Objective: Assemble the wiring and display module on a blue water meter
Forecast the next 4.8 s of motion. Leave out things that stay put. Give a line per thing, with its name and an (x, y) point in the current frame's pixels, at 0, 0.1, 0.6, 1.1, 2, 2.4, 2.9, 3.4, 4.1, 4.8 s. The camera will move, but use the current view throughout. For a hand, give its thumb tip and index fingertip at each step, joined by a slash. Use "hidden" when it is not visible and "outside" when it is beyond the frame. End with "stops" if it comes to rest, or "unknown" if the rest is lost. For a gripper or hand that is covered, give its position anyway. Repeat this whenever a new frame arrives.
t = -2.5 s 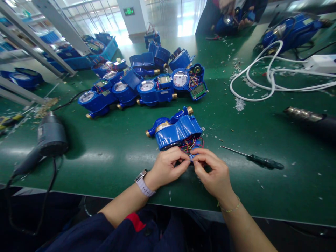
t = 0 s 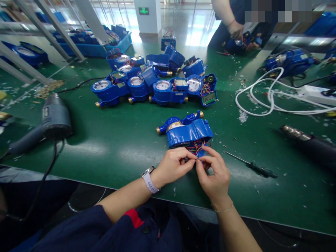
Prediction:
wired LCD display module in blue holder: (202, 155) (202, 155) (202, 155) (202, 157) (199, 161) (199, 160) (198, 161) (197, 164) (194, 161) (192, 165)
left hand: (194, 160)/(197, 160) (194, 160)/(198, 161) (196, 162)/(200, 161) (193, 160)/(197, 160) (189, 151)/(192, 155) (188, 157)/(193, 154) (191, 157)/(192, 159) (192, 154)/(191, 159) (186, 154)/(192, 153) (188, 160)/(190, 153)
right hand: (199, 160)/(199, 161) (199, 160)/(199, 161) (201, 161)/(199, 162) (203, 163)/(202, 167) (206, 167)/(203, 170) (204, 164)/(203, 161) (202, 165)/(200, 162) (204, 163)/(209, 157) (201, 163)/(213, 149) (195, 165)/(201, 151)

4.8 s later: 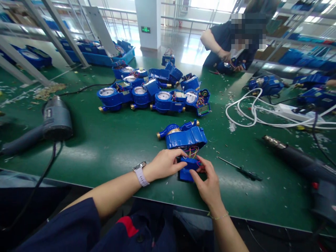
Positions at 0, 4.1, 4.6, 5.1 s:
blue water meter body with brass fittings: (183, 137) hidden hidden (179, 150)
wired LCD display module in blue holder: (189, 169) hidden hidden (160, 171)

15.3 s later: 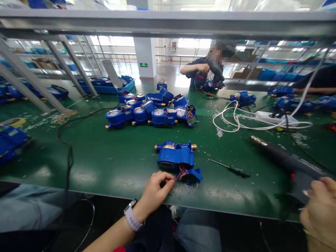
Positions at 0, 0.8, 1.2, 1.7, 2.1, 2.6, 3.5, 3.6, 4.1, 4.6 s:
left hand: (174, 180)/(174, 185) (165, 176)/(164, 180) (170, 176)/(171, 176) (171, 169)/(172, 175) (171, 168)/(173, 173) (173, 169)/(172, 173) (173, 175)/(174, 179) (173, 175)/(174, 179) (174, 177)/(175, 180) (176, 178)/(176, 181)

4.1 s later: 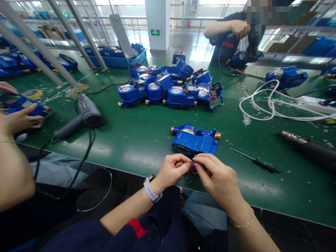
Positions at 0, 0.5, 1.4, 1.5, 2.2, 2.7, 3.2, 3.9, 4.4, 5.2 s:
right hand: (197, 163)/(192, 161) (197, 163)/(194, 165) (199, 164)/(194, 162) (199, 164)/(194, 162) (200, 165)/(195, 164) (197, 165)/(193, 165) (201, 164)/(197, 162) (201, 165)/(198, 165) (201, 165)/(199, 168) (197, 166)/(195, 165)

